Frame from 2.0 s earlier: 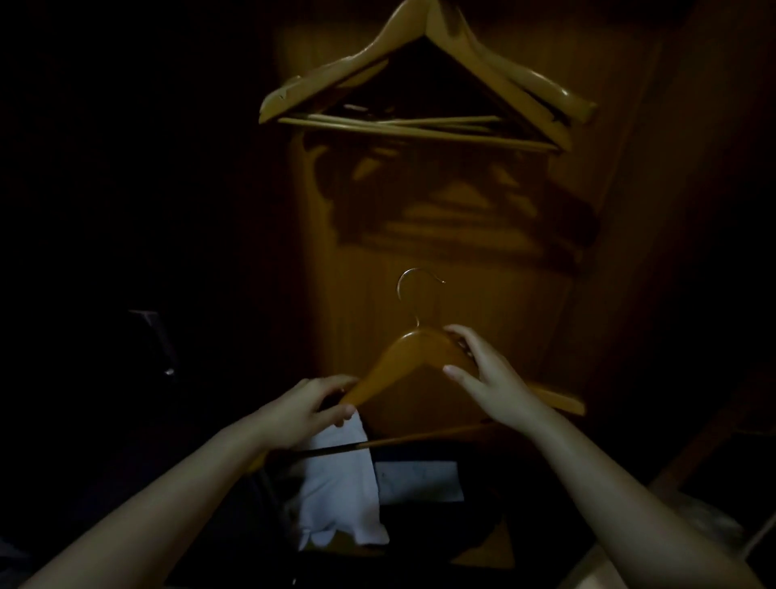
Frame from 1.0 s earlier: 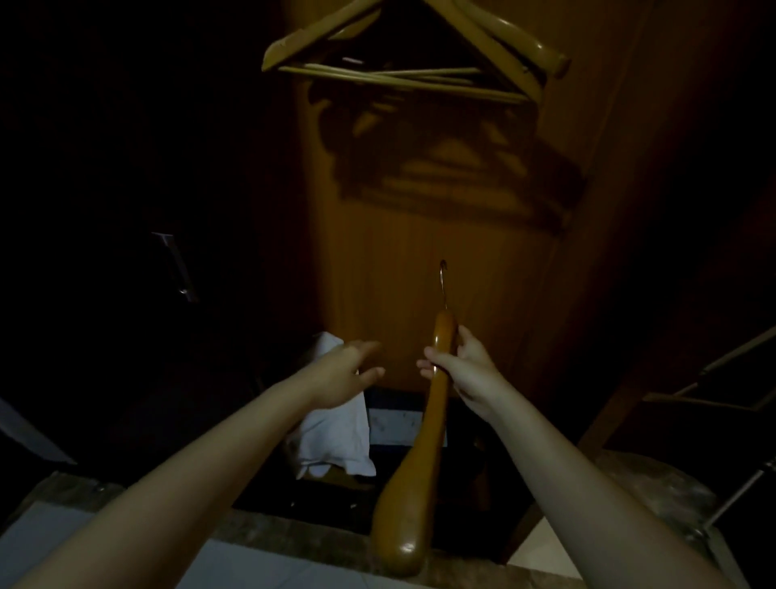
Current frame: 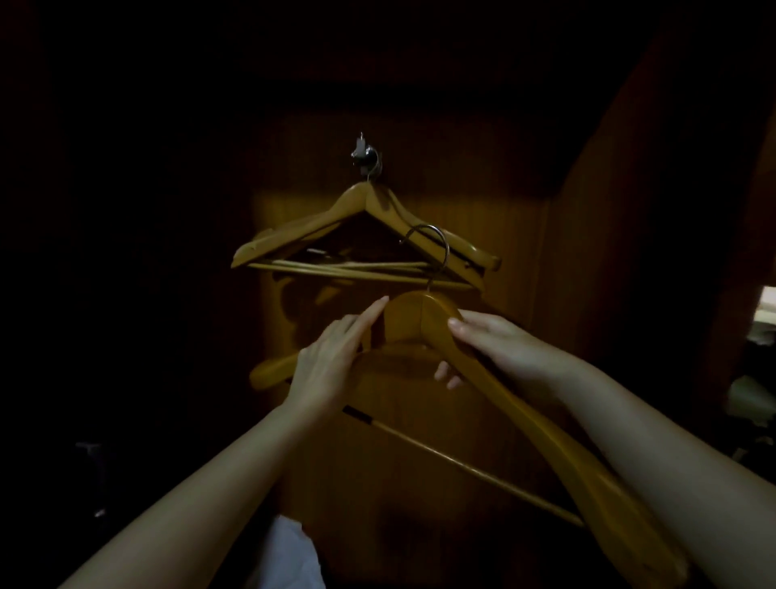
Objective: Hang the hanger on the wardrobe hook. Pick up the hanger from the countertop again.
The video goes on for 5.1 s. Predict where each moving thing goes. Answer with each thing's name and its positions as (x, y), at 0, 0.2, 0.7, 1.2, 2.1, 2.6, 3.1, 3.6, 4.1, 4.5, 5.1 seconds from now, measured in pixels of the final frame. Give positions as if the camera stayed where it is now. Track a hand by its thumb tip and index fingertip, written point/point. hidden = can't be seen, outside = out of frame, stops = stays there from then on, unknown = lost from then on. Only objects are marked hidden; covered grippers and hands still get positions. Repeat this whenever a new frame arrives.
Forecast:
wide-shouldered wooden hanger: (424, 321) (400, 257) (372, 174) (361, 199) (360, 201) (360, 201) hidden hidden hidden hidden hidden
left hand: (372, 352)/(382, 293) (353, 284)/(359, 226) (338, 196)/(342, 146) (332, 221)/(333, 178) (363, 295)/(369, 259) (505, 587)/(520, 561) outside outside outside outside outside
right hand: (444, 324)/(425, 325) (407, 278)/(408, 227) (388, 197)/(389, 139) (377, 218)/(376, 178) (402, 291)/(403, 271) outside/(566, 582) outside unknown

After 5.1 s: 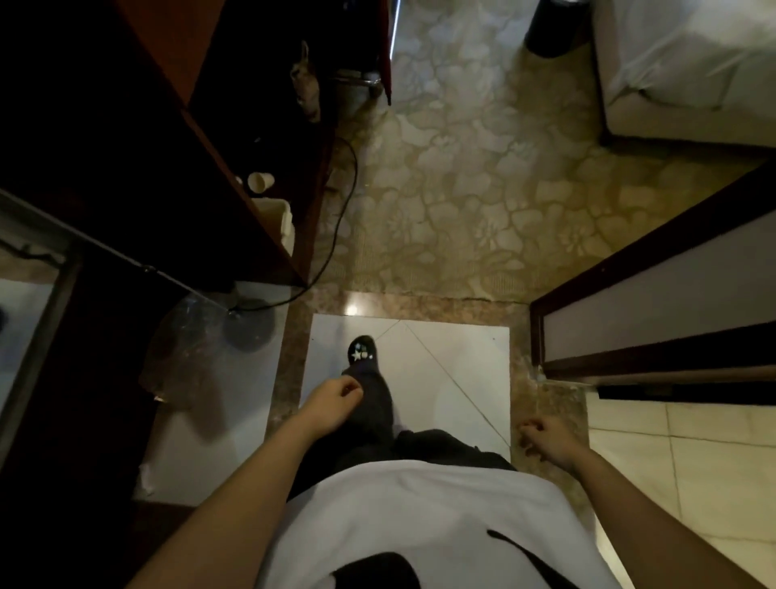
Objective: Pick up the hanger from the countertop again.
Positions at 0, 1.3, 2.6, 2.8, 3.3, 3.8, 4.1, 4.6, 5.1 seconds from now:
left hand: (357, 389)/(362, 394) (455, 86)/(455, 98) outside outside outside outside outside outside outside
right hand: (529, 431)/(524, 433) (538, 75)/(534, 89) outside outside outside outside outside outside outside

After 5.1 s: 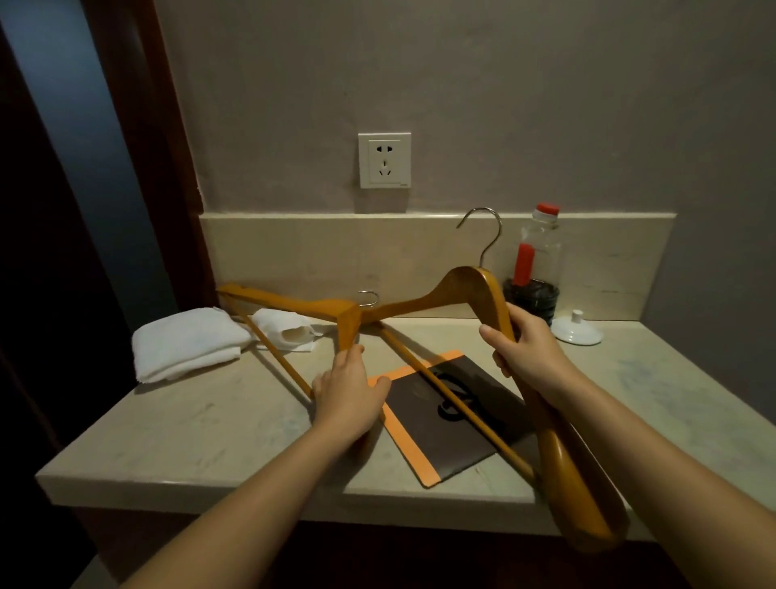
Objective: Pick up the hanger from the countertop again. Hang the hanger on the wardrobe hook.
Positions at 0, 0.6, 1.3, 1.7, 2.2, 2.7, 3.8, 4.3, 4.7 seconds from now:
wide-shouldered wooden hanger: (470, 289) (485, 291) (451, 282) (459, 257) outside outside outside outside outside
slim notched wooden hanger: (343, 315) (345, 313) (278, 284) (149, 299) hidden hidden hidden hidden hidden
left hand: (383, 369)/(360, 338) (356, 347)/(340, 311) (297, 323)/(291, 309) (217, 386)/(182, 337) unknown
right hand: (478, 322)/(477, 307) (489, 326)/(496, 306) (462, 330)/(462, 311) (471, 338)/(470, 301) outside outside outside outside outside

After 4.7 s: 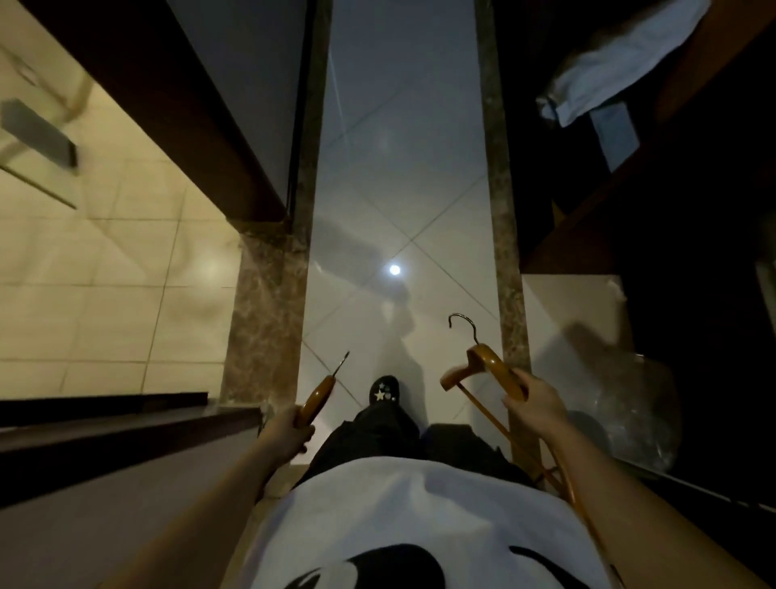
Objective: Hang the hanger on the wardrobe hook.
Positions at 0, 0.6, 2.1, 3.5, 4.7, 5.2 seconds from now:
wide-shouldered wooden hanger: (485, 361) (543, 241) outside outside hidden hidden
slim notched wooden hanger: (323, 392) (407, 212) outside outside hidden outside
left hand: (309, 428)/(308, 420) (392, 230)/(391, 228) outside outside unknown
right hand: (504, 397)/(501, 378) (554, 251)/(551, 261) outside outside unknown

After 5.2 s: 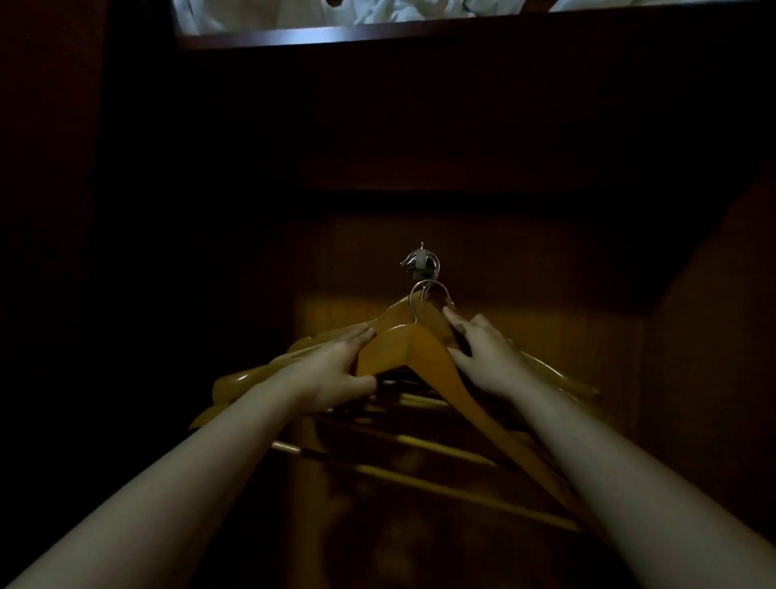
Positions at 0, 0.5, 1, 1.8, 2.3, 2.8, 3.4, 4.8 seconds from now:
wide-shouldered wooden hanger: (427, 312) (414, 309) (405, 315) stops
slim notched wooden hanger: (407, 346) (402, 359) (382, 548) outside outside outside (440, 473) (423, 311)
left hand: (379, 378)/(375, 319) (366, 392)/(363, 329) outside/(347, 556) outside outside outside (373, 510)/(389, 410) (385, 349)/(376, 305)
right hand: (440, 346)/(445, 300) (446, 346)/(455, 310) outside/(424, 522) outside outside outside (462, 540)/(483, 419) (439, 342)/(451, 276)

